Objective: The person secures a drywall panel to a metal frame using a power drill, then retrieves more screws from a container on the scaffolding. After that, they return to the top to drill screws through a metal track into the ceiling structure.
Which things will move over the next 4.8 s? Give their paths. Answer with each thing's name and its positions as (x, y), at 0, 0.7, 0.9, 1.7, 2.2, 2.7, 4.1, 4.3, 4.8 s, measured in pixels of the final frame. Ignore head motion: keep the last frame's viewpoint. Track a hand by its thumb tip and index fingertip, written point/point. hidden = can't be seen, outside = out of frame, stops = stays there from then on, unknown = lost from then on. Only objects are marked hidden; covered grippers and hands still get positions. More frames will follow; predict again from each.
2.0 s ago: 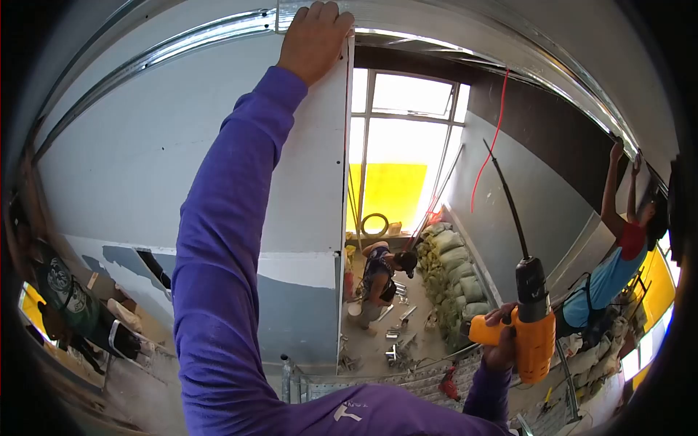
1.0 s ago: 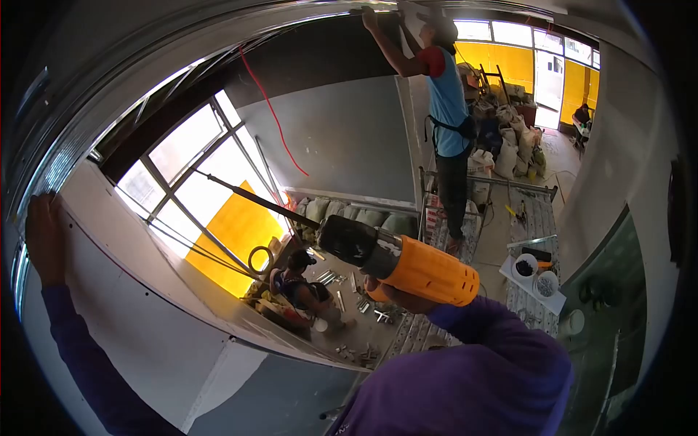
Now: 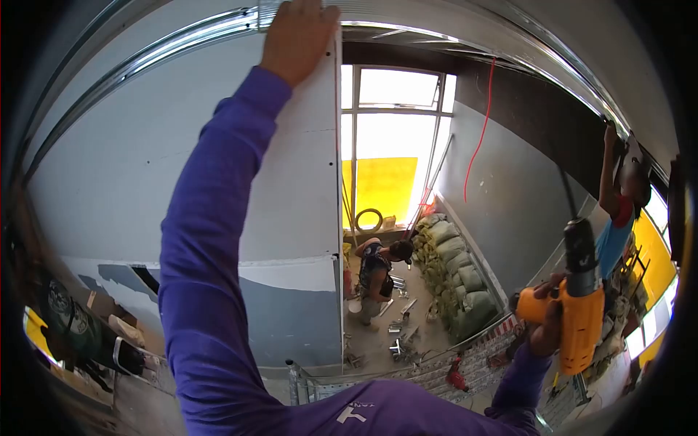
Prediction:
orange cordless drill: (578, 311) (653, 130) (627, 69) (507, 1) outside (475, 52) (539, 66) (544, 62) (533, 62)
black screw: hidden hidden hidden (277, 17) (264, 20) (277, 28) (305, 21) (308, 23) hidden
left hand: (328, 25)/(327, 17) (294, 27)/(286, 17) (294, 27)/(286, 17) (296, 25)/(286, 18) (295, 27)/(287, 17) (290, 29)/(279, 19) (295, 28)/(280, 22) (295, 27)/(278, 22) (296, 33)/(276, 30)
right hand: (553, 304)/(563, 275) (626, 160)/(619, 113) (587, 86)/(575, 55) (453, 30)/(466, 16) (417, 12)/outside (428, 15)/outside (486, 39)/(486, 14) (488, 41)/(488, 17) (475, 49)/(475, 26)

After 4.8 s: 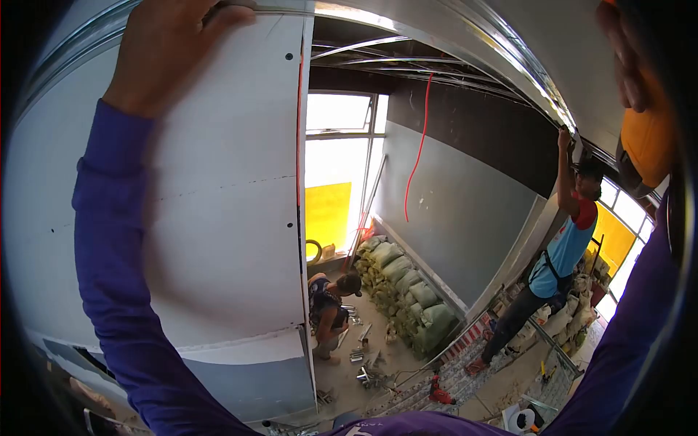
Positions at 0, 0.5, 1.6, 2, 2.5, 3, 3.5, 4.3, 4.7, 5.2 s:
orange cordless drill: (648, 129) (648, 132) (611, 83) (629, 79) (628, 116) (638, 123) (636, 130) (632, 125) (606, 14) (620, 35)
left hand: (251, 14)/(219, 5) (248, 11)/(226, 1) outside outside outside outside outside (253, 8)/outside (338, 77)/(343, 69) (230, 8)/outside
right hand: (574, 83)/(564, 48) (571, 86)/(561, 50) (584, 95)/(569, 60) (603, 99)/(597, 58) (605, 97)/(599, 58) (610, 94)/(601, 56) (603, 88)/(594, 53) (596, 86)/(585, 53) (597, 90)/(585, 57) (591, 87)/(580, 58)

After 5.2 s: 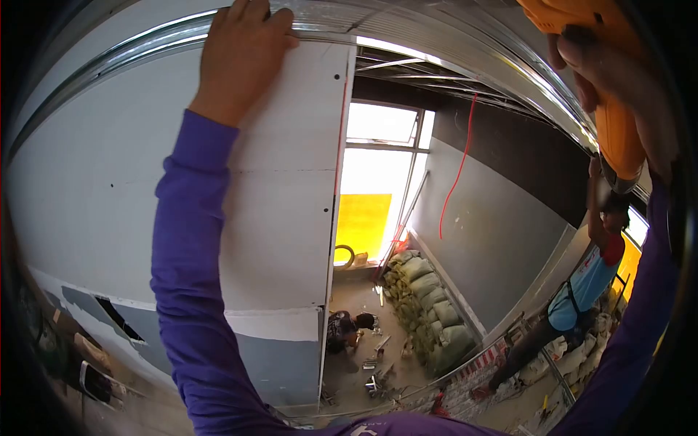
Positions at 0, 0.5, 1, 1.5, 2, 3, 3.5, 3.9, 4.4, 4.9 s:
orange cordless drill: (600, 49) (621, 126) (622, 146) (613, 148) (602, 134) (542, 97) (517, 365) (537, 353) (519, 357) (655, 197)
black screw: hidden hidden hidden hidden hidden hidden hidden (355, 256) (305, 228) (319, 133)
left hand: (292, 37)/(284, 22) (299, 38)/(287, 29) (295, 38)/(288, 32) (296, 39)/(286, 36) (295, 39)/(286, 34) (261, 236)/(269, 228) (327, 284)/(340, 284) (337, 243)/(363, 268) (285, 192)/(309, 216) (290, 52)/(270, 43)
right hand: (570, 102)/(564, 77) (564, 103)/(559, 78) (542, 102)/(536, 80) (535, 103)/(531, 82) (533, 104)/(529, 82) (569, 148)/(521, 83) (504, 381)/(513, 341) (519, 377)/(526, 334) (481, 382)/(500, 350) (608, 238)/(608, 191)

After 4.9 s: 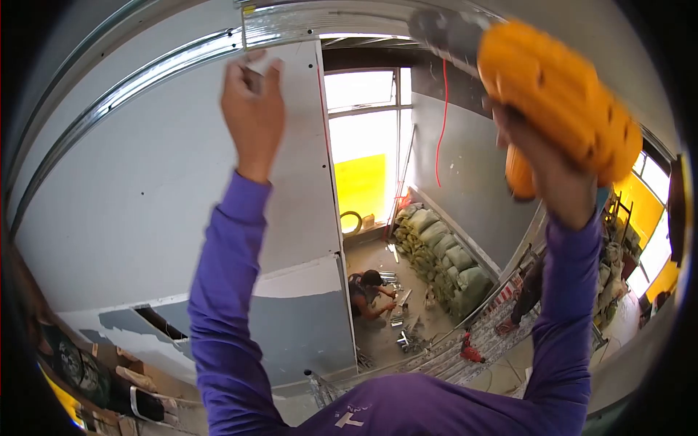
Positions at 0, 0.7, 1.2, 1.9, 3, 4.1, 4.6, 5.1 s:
orange cordless drill: (540, 93) (494, 69) (495, 67) (497, 66) (461, 42) (412, 39) (417, 17) (472, 157)
black screw: (309, 108) (309, 8) (316, 12) (320, 14) hidden hidden hidden hidden
left hand: (279, 64)/(264, 60) (267, 0)/outside (267, 3)/(257, 5) stops
right hand: (500, 126)/(495, 98) (433, 8)/(437, 2) (434, 6)/outside (435, 4)/outside (404, 8)/outside (382, 51)/(378, 13) (382, 47)/(365, 1) (470, 178)/(462, 130)

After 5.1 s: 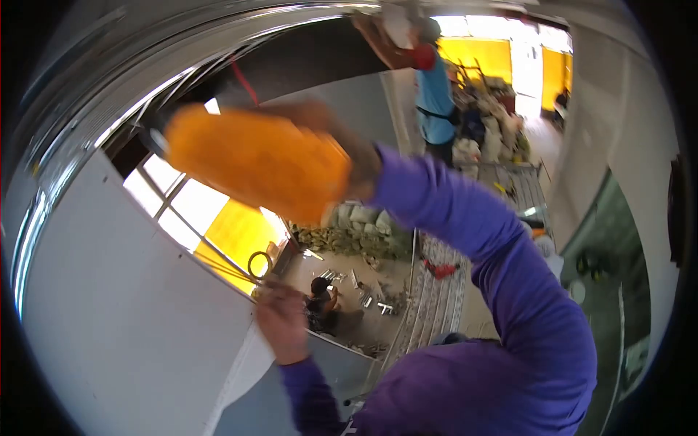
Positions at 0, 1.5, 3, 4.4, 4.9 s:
orange cordless drill: (251, 158) (473, 181) (445, 123) (306, 149) (295, 154)
black screw: hidden hidden (362, 116) (228, 143) (226, 151)
left hand: (280, 298)/(279, 297) (413, 176)/(416, 176) (270, 34)/(267, 20) (257, 45)/(253, 19) (279, 54)/(272, 32)
right hand: (261, 181)/(227, 140) (473, 186)/(467, 178) (440, 125)/(432, 129) (308, 152)/(293, 159) (297, 161)/(289, 160)

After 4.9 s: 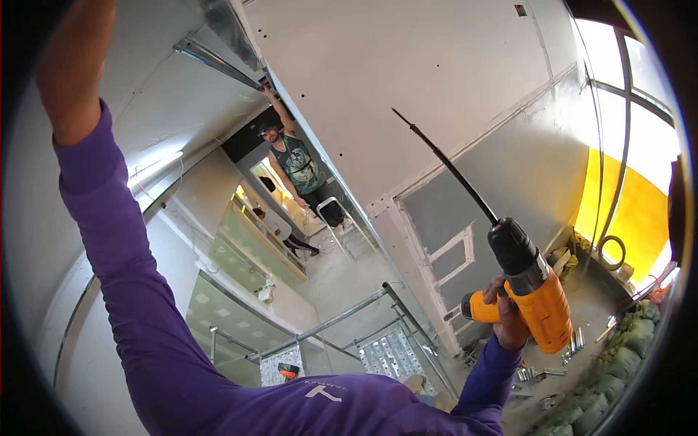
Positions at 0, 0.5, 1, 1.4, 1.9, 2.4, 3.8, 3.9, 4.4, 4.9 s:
orange cordless drill: (534, 296) (563, 120) (536, 25) (523, 9) (533, 20) (591, 79) outside outside outside outside
black screw: (400, 116) (311, 17) outside outside outside outside outside outside outside outside
right hand: (499, 296)/(502, 276) (546, 146)/(528, 116) (528, 41)/(501, 18) (521, 29)/(490, 10) (527, 38)/(498, 17) (577, 104)/(558, 64) (530, 8)/outside (532, 8)/outside (536, 9)/outside (538, 5)/outside

